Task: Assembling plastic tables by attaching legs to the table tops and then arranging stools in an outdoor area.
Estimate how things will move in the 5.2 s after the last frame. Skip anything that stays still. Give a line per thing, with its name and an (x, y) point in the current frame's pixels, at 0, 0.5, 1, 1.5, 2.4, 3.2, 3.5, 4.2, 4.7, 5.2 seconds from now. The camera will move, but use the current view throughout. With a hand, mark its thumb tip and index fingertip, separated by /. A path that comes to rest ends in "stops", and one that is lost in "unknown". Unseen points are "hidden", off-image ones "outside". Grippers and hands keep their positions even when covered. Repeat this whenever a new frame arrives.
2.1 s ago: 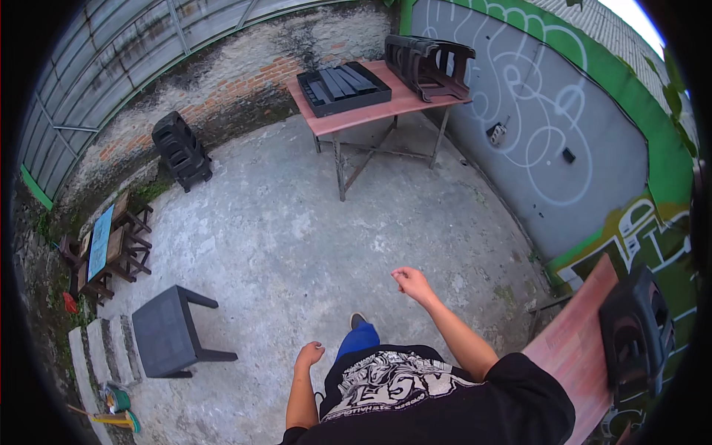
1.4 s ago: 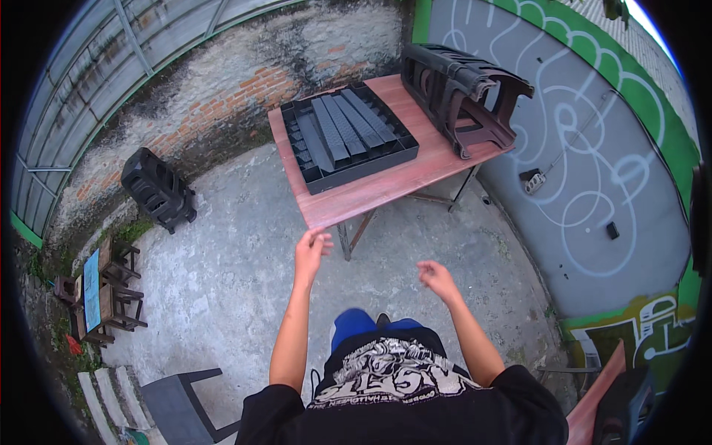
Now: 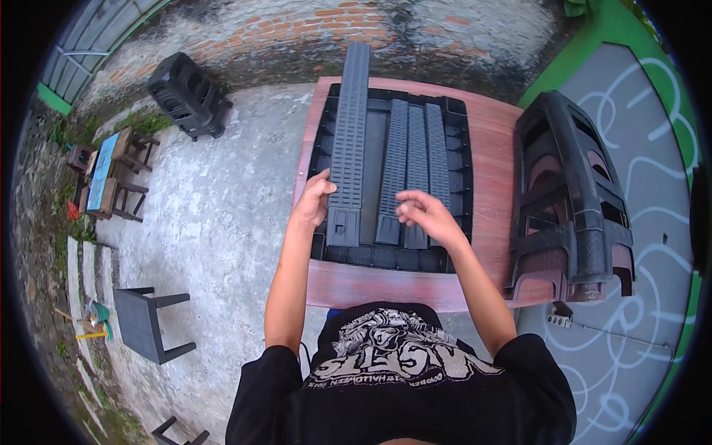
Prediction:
dark woven plastic table leg: (349, 145) (228, 159) (214, 188) (217, 217) (229, 234) (244, 228) (254, 220) (260, 212) (259, 236) (259, 236)
dark woven plastic table leg: (438, 165) (438, 165) (438, 165) (438, 165) (438, 165) (438, 165) (440, 177) (445, 166) (505, 196) (561, 259)
left hand: (334, 187)/(344, 172) (248, 209)/(263, 175) (272, 240)/(260, 210) (293, 259)/(272, 219) (307, 264)/(282, 223) (309, 259)/(293, 229) (311, 261)/(297, 238) (303, 244)/(271, 220) (371, 300)/(362, 260) (448, 292)/(460, 247)
right hand: (404, 207)/(397, 197) (295, 220)/(276, 173) (295, 236)/(275, 211) (307, 245)/(289, 223) (317, 244)/(300, 228) (372, 201)/(367, 191) (445, 181)/(461, 173) (443, 189)/(462, 188) (493, 242)/(499, 196) (554, 267)/(576, 245)

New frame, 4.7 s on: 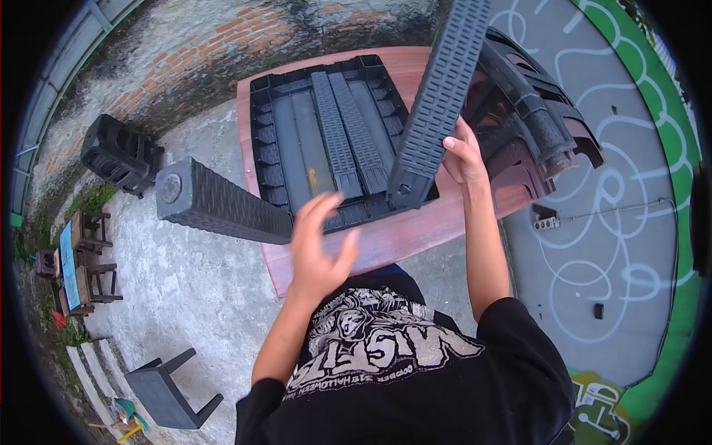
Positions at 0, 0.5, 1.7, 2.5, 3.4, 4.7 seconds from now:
dark woven plastic table leg: (335, 131) (335, 131) (335, 131) (335, 131) (332, 136) (358, 131)
dark woven plastic table leg: (357, 131) (357, 131) (357, 131) (357, 131) (354, 115) (505, 115)
dark woven plastic table leg: (439, 100) (515, 135) outside (391, 4) (371, 21) (371, 21)
left hand: (356, 235)/(331, 193) (427, 213)/(420, 168) (363, 72)/(353, 65) (369, 72)/(361, 67) (336, 111)/(315, 119) (484, 157)/(477, 119)
right hand: (445, 139)/(435, 104) (511, 139)/(523, 118) outside (374, 26)/(397, 9) (356, 124)/(364, 110) (440, 169)/(479, 161)

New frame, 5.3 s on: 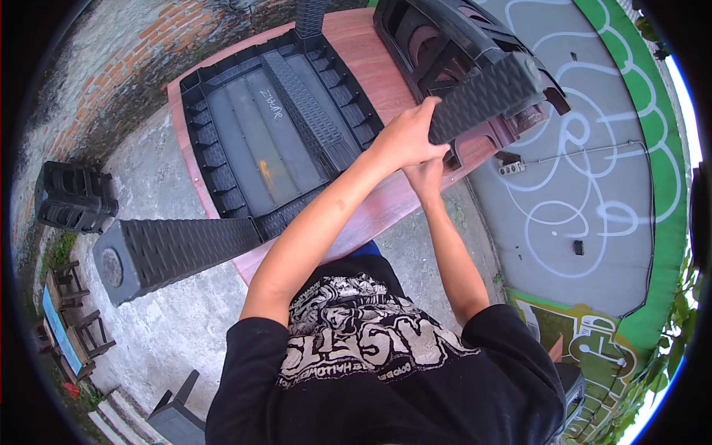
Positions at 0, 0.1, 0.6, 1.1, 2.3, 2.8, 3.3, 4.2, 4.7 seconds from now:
dark woven plastic table leg: (306, 109) (306, 109) (306, 109) (310, 107) hidden (94, 69) (125, 59) (119, 75) (120, 76)
dark woven plastic table leg: (473, 106) (477, 111) (454, 109) (432, 125) stops
left hand: (451, 147)/(439, 100) (448, 151)/(438, 105) (430, 146)/(418, 101) (271, 307)/(274, 300) unknown
right hand: (399, 156)/(429, 135) (398, 158)/(424, 135) (388, 155)/(410, 137) (324, 150)/(346, 123) unknown

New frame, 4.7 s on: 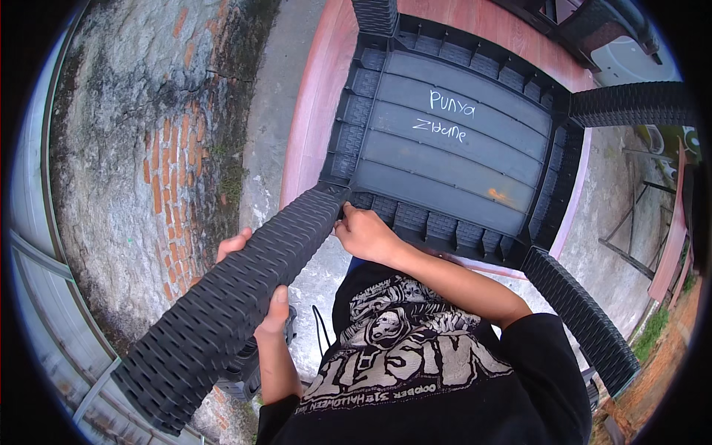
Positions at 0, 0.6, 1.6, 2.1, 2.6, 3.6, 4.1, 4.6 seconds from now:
dark plastic table top: (451, 139) (451, 139) (451, 139) (464, 147) (477, 167) (565, 339) (597, 360) (617, 365)
dark woven plastic table leg: (582, 317) (582, 317) (582, 317) (584, 322) (578, 346) outside outside outside
dark woven plastic table leg: (239, 298) (249, 289) (259, 213) (252, 207) (320, 124) (660, 133) hidden hidden
dark woven plastic table leg: (632, 106) (632, 106) (632, 106) (643, 115) (656, 200) (587, 443) (609, 436) (631, 414)
dark woven plastic table leg: (375, 16) (375, 16) (375, 16) outside outside hidden hidden hidden
left hand: (286, 287)/(226, 242) (309, 259)/(257, 222) (299, 162)/(299, 151) (324, 160)/(338, 135) (359, 103)/(359, 94) (604, 213)/(612, 223) (650, 279)/(650, 284) (653, 303)/(653, 303)
right hand: (339, 224)/(350, 206) (344, 230)/(352, 208) (512, 274)/(508, 275) (546, 243)/(537, 248) (507, 297)/(508, 287) (474, 404)/(472, 401) (510, 411)/(515, 406) (559, 415)/(563, 411)

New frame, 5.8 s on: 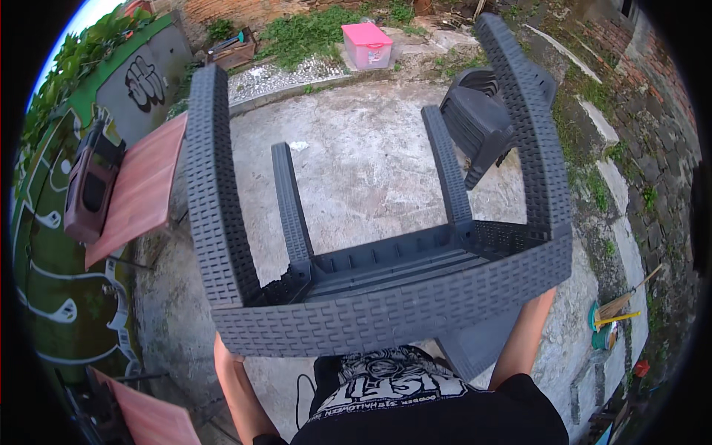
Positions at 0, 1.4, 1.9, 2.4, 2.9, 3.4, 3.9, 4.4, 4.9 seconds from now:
dark plastic table top: (395, 284) (369, 82) (367, 91) (362, 89) stops
left hand: (226, 315)/(236, 308) (324, 69)/(326, 81) (325, 82)/(327, 92) (357, 98)/(352, 99) (365, 100)/(363, 105) (351, 138)/(349, 146) (269, 182)/(268, 188) (183, 215)/(180, 216) (167, 298)/(167, 298)
right hand: (550, 245)/(541, 235) (403, 60)/(401, 73) (395, 72)/(393, 81) (404, 94)/(409, 96) (391, 101)/(393, 105) (358, 114)/(360, 117) (292, 126)/(293, 130) (170, 154)/(173, 158) (115, 196)/(117, 201)

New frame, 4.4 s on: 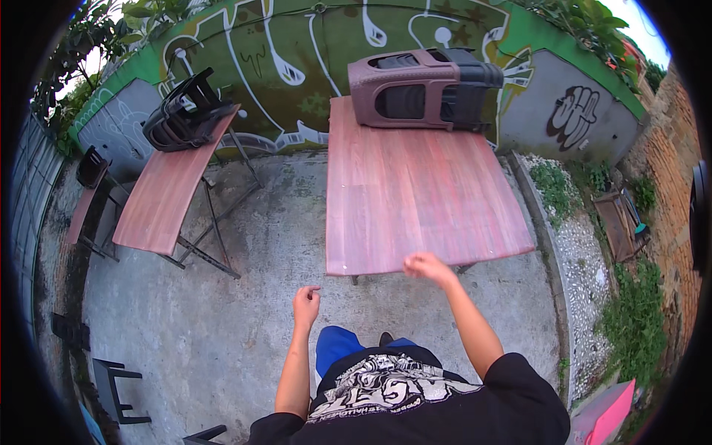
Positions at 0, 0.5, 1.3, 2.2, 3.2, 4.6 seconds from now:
stack of mauve and grey plastic stools: (423, 91) (423, 91) (414, 86) (389, 123) (313, 157) (271, 266)
left hand: (315, 295)/(317, 289) (247, 255)/(250, 252) (307, 130)/(311, 128) (356, 86)/(365, 94) (257, 130)/(272, 131) (244, 235)/(255, 240)
right hand: (407, 263)/(405, 266) (354, 158)/(354, 159) (388, 83)/(388, 94) (388, 128)/(392, 138) (320, 173)/(314, 178) (294, 224)/(288, 233)

